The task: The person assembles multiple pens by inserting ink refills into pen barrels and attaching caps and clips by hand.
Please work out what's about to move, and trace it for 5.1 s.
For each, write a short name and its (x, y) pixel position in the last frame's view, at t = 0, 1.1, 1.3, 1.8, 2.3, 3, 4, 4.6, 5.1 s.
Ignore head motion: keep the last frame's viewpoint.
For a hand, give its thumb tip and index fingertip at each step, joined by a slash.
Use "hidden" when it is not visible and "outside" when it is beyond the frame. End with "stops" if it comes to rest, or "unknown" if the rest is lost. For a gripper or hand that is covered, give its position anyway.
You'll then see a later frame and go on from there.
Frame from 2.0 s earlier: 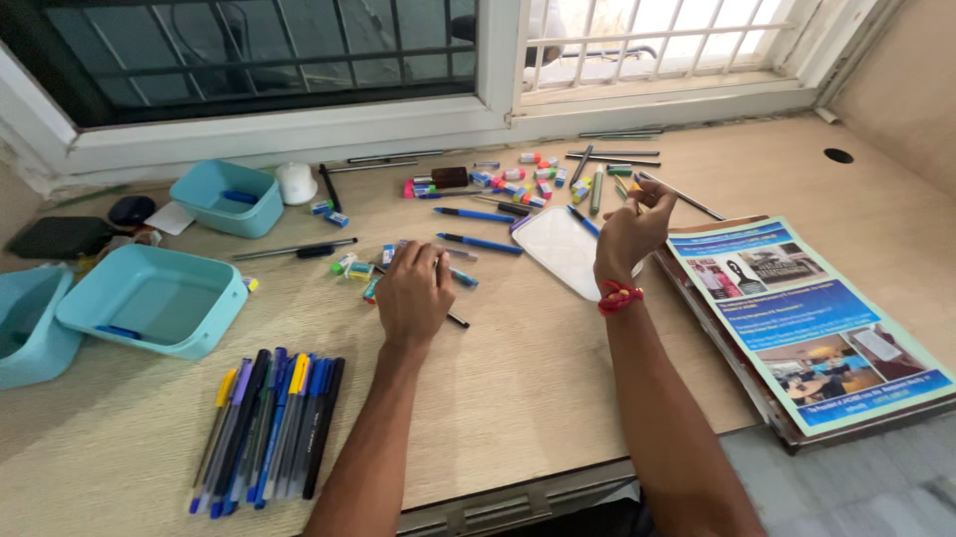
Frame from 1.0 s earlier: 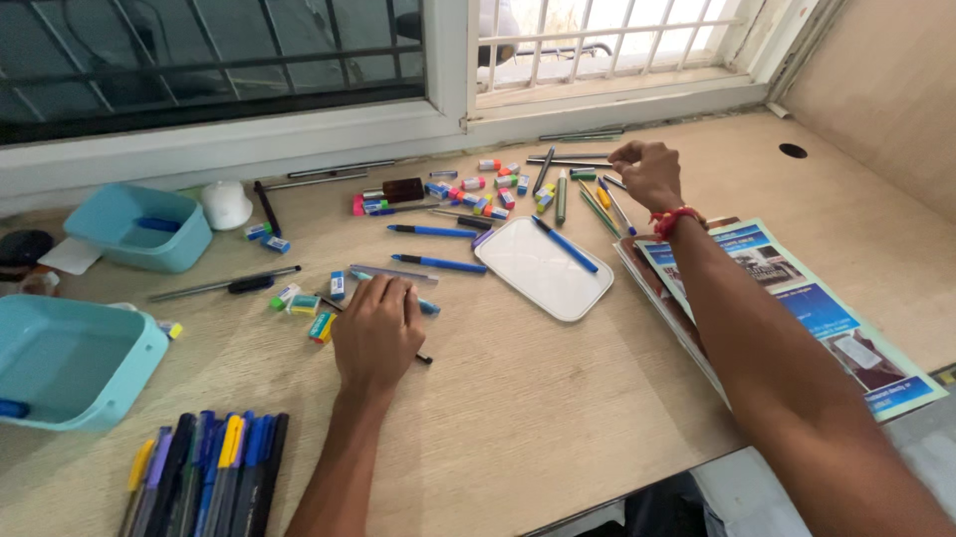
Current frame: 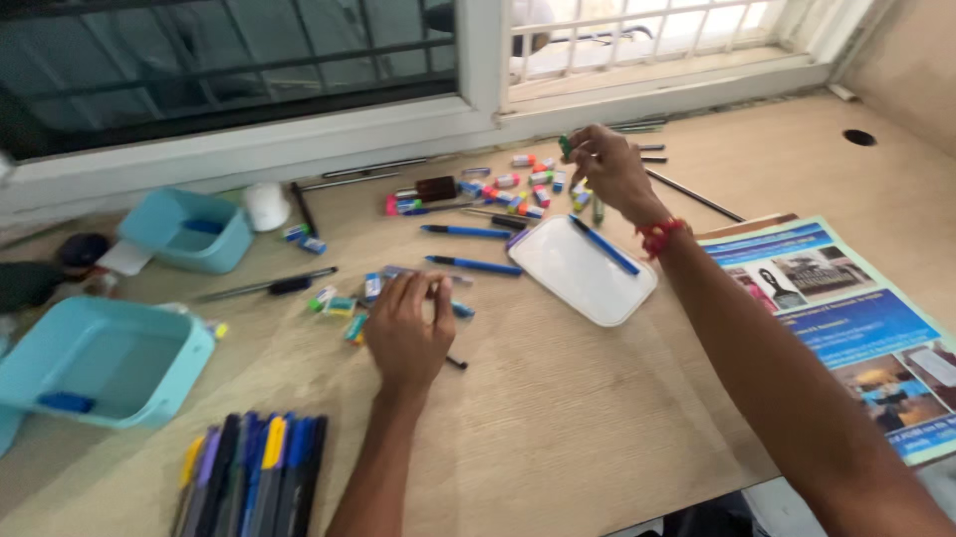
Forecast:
green pen cap: (566, 146) (451, 276) (451, 266) (422, 269) (410, 278) (414, 279) (411, 293) (407, 264) (329, 383)
translucent green pen barrel: (624, 209) (624, 209) (624, 209) (552, 233) (467, 261) (461, 266) (471, 298) (436, 333) hidden
left hand: (443, 278)/(438, 277) (449, 286)/(454, 271) (439, 273)/(450, 268) (419, 278)/(429, 254) (427, 275)/(432, 259) (429, 279)/(438, 267) (453, 289)/(436, 285) (423, 275)/(426, 280) (341, 405)/(320, 387)
right hand: (574, 154)/(569, 147) (640, 219)/(643, 212) (641, 226)/(644, 220) (589, 196)/(582, 184) (494, 253)/(490, 246) (489, 257)/(486, 247) (469, 298)/(467, 285) (451, 326)/(448, 318) (454, 295)/(449, 296)

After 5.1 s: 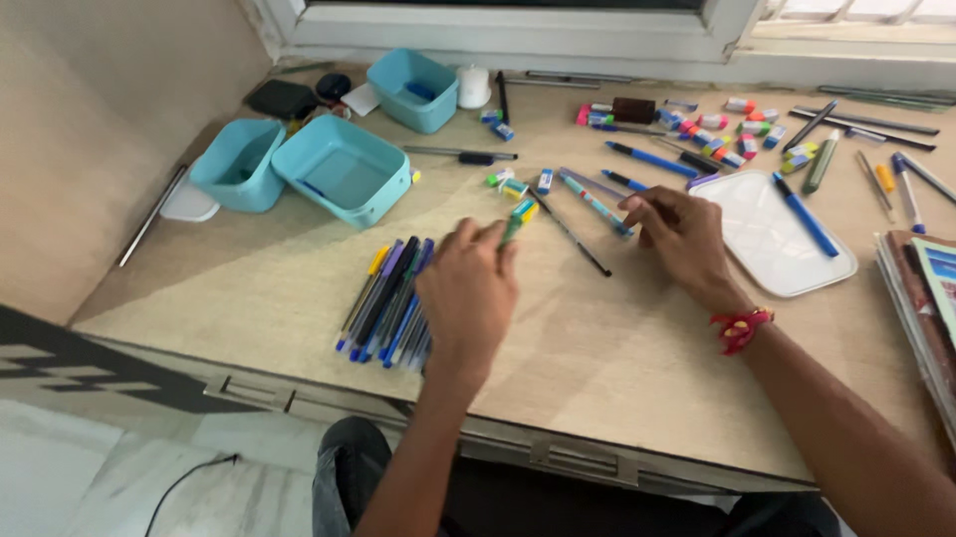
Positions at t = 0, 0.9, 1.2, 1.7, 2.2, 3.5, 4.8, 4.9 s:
green pen cap: (512, 227) (446, 265) (453, 257) (444, 264) stops
white pen with blue ends: (907, 191) (907, 191) (907, 191) (907, 191) (907, 191) (880, 145) (612, 154) (610, 146)
left hand: (515, 248)/(503, 229) (453, 275)/(440, 260) (460, 261)/(450, 258) (578, 241)/(562, 248) (688, 199)/(674, 206) (659, 175)/(644, 191) (623, 153)/(613, 146) (619, 150)/(610, 144)
right hand: (634, 200)/(626, 203) (642, 191)/(623, 206) (642, 189)/(623, 208) (646, 191)/(627, 206) (700, 185)/(696, 171) (890, 186)/(898, 184) (644, 205)/(646, 199) (655, 196)/(656, 191)

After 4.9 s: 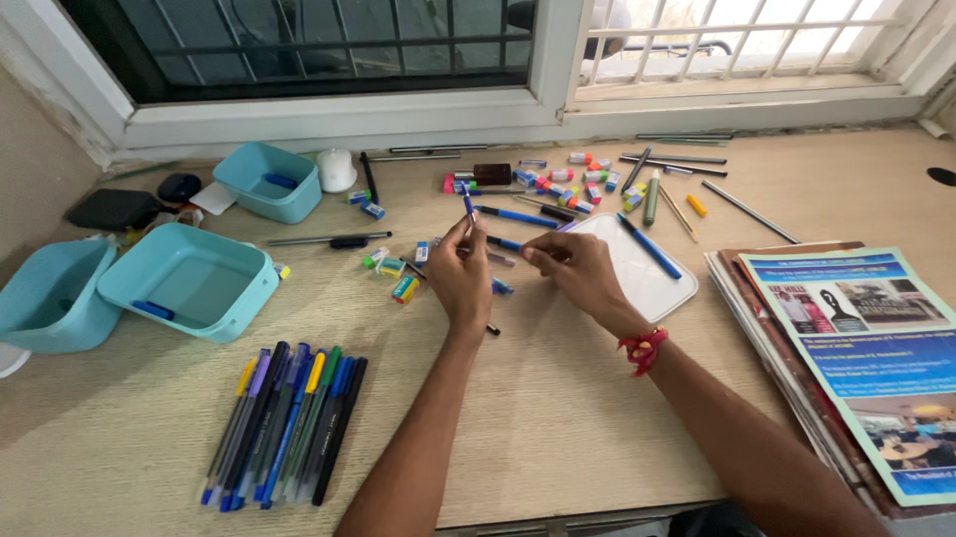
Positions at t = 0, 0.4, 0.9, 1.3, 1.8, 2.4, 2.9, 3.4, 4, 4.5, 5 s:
white pen with blue ends: (472, 221) (489, 221) (487, 214) (485, 215) (483, 213) (494, 217) (508, 240) (512, 245) (505, 249) (512, 243) (498, 251)
translucent blue pen cap: (677, 170) (677, 170) hidden hidden hidden (551, 191) (555, 201) (551, 212) (532, 225) (536, 216) (519, 227)
left hand: (483, 219)/(476, 213) (499, 225)/(486, 217) (500, 221)/(487, 215) (496, 220)/(488, 215) (494, 218)/(487, 216) (504, 224)/(499, 225) (513, 241)/(511, 225) (512, 252)/(514, 237) (510, 250)/(508, 237) (526, 260)/(526, 215) (511, 254)/(503, 225)
right hand: (526, 254)/(527, 248) (590, 202)/(589, 199) (676, 171)/(674, 157) (667, 171)/(666, 169) (675, 177)/(674, 173) (557, 189)/(549, 175) (573, 196)/(565, 199) (572, 196)/(565, 201) (552, 210)/(544, 208) (532, 227)/(537, 205) (513, 241)/(523, 214)

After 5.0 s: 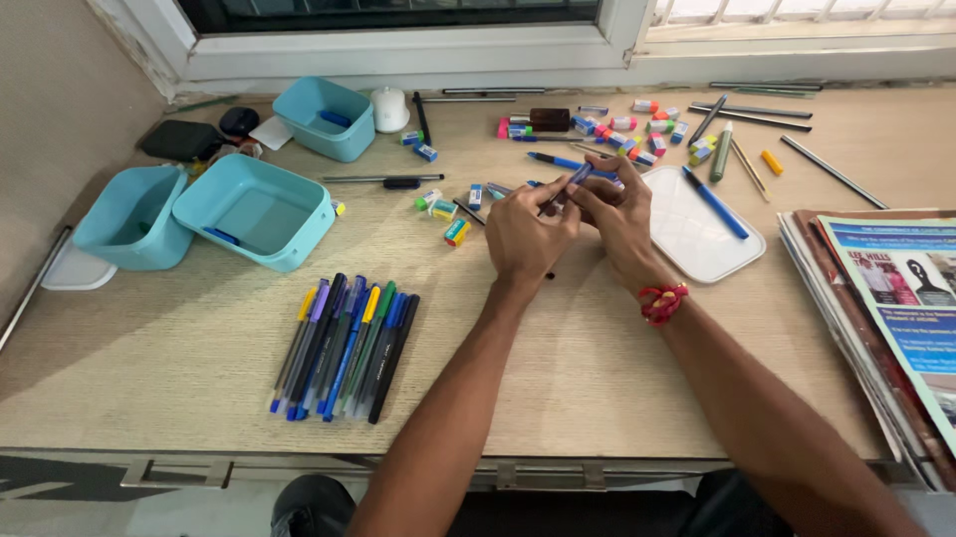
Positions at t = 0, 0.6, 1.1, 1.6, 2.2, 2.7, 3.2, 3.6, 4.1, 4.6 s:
white pen with blue ends: (557, 197) (560, 195) (533, 211) (318, 312) (321, 328) (324, 340) stops
translucent blue pen cap: (580, 175) (581, 174) (550, 186) (337, 278) (355, 282) (337, 295) stops
left hand: (572, 200)/(565, 169) (563, 197)/(565, 176) (533, 216)/(535, 192) (318, 325)/(310, 302) (345, 315)/(343, 301) (502, 222)/(506, 219) (551, 197)/(548, 195) (548, 192)/(545, 192) stops
right hand: (574, 187)/(586, 160) (577, 186)/(586, 161) (611, 165)/(595, 160) (600, 160)/(584, 163) (597, 164)/(580, 163) (598, 165)/(579, 165) (595, 167)/(576, 169) (592, 166)/(583, 165) (698, 105)/(698, 104) (696, 114)/(699, 115)

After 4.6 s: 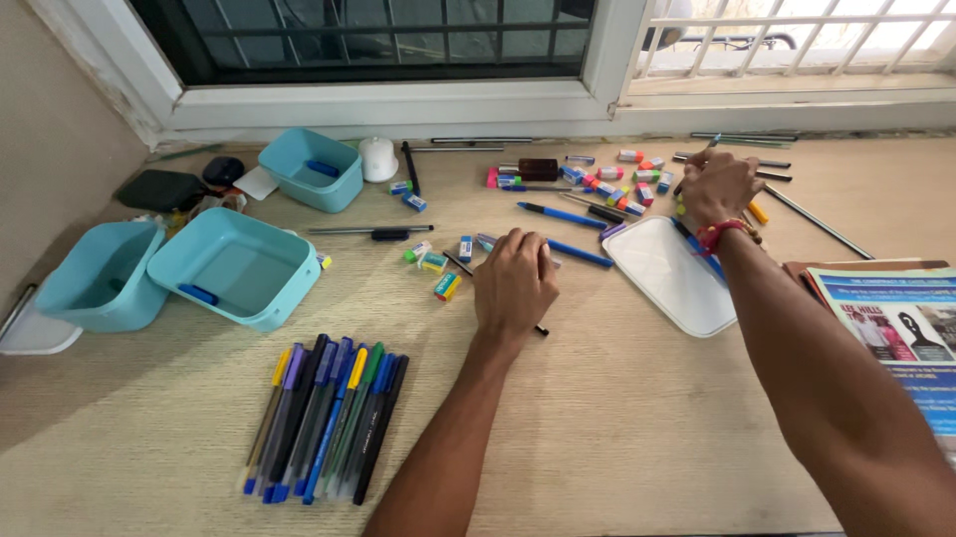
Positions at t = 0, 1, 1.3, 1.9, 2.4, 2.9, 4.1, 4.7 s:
black pen with blue tip: (699, 161) (546, 251) (539, 252) (545, 250) (556, 254) (561, 249) (550, 259) (537, 259)
black pen cap: (605, 213) (605, 213) (605, 216) (605, 222) (610, 218) (616, 190) (570, 228) (553, 226)
left hand: (543, 247)/(542, 247) (549, 236)/(545, 238) (542, 236)/(544, 247) (555, 246)/(549, 252) (565, 256)/(553, 257) (571, 253)/(558, 255) (556, 270)/(555, 232) (551, 256)/(538, 234)
right hand: (688, 166)/(690, 166) (555, 265)/(559, 245) (600, 233)/(600, 217) (615, 243)/(613, 213) (612, 233)/(611, 216) (615, 205)/(622, 166) (557, 257)/(577, 208) (584, 230)/(598, 202)

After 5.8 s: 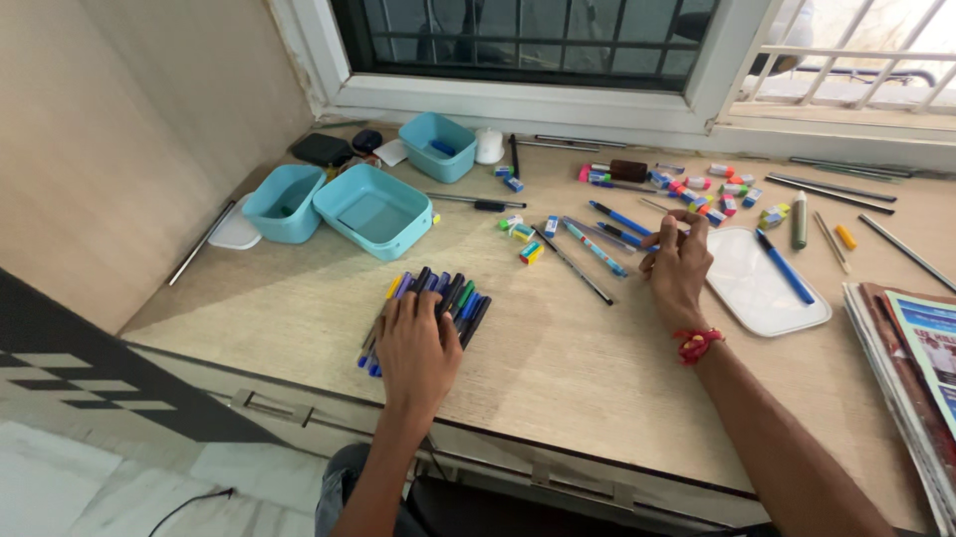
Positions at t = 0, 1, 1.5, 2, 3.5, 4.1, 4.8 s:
black pen with blue tip: (442, 310) (430, 328) stops
clear pen cap with blue clip: (669, 169) (669, 169) (669, 169) (669, 169) (615, 193) (593, 200) (567, 180)
left hand: (444, 315)/(437, 303) (593, 273)/(582, 259) (623, 230)/(616, 222) (617, 226)/(611, 221) (595, 210)/(593, 190) (590, 203)/(593, 193) (561, 186)/(562, 185)
right hand: (669, 216)/(667, 218) (664, 214)/(663, 216) (662, 218)/(662, 216) (657, 221)/(660, 216) (618, 207)/(608, 209) (676, 198)/(655, 204) (707, 200)/(698, 201)

